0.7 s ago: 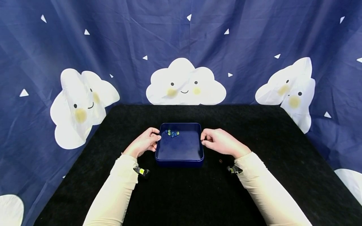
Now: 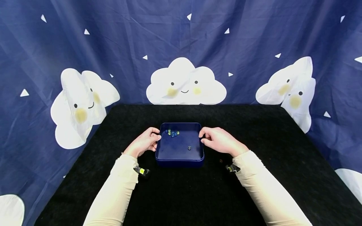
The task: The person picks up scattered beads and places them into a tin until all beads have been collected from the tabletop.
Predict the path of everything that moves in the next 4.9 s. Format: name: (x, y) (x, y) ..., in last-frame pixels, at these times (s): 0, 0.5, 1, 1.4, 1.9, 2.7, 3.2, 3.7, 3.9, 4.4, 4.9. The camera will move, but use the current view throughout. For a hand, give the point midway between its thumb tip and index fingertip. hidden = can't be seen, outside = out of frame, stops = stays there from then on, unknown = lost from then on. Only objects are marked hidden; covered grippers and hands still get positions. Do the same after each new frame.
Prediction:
red glass bead: (221, 161) (221, 161) (221, 161) (221, 161) (217, 154) (208, 140) (200, 141) (165, 132) stops
right hand: (201, 140) (205, 141) (213, 143) (220, 154) (221, 163) (208, 141) (201, 141) (203, 142) (203, 142) (212, 142) (230, 149)

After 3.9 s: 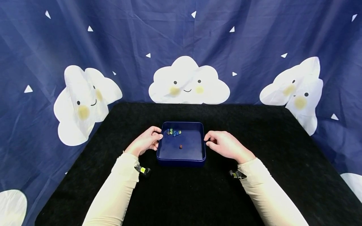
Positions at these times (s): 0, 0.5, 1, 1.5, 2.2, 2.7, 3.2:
dark amber glass bead: (242, 163) (242, 163) (242, 163) (241, 165) (238, 156) (219, 146) (204, 139)
right hand: (206, 143) (215, 143) (233, 150) (239, 163) (238, 158) (220, 147) (204, 140)

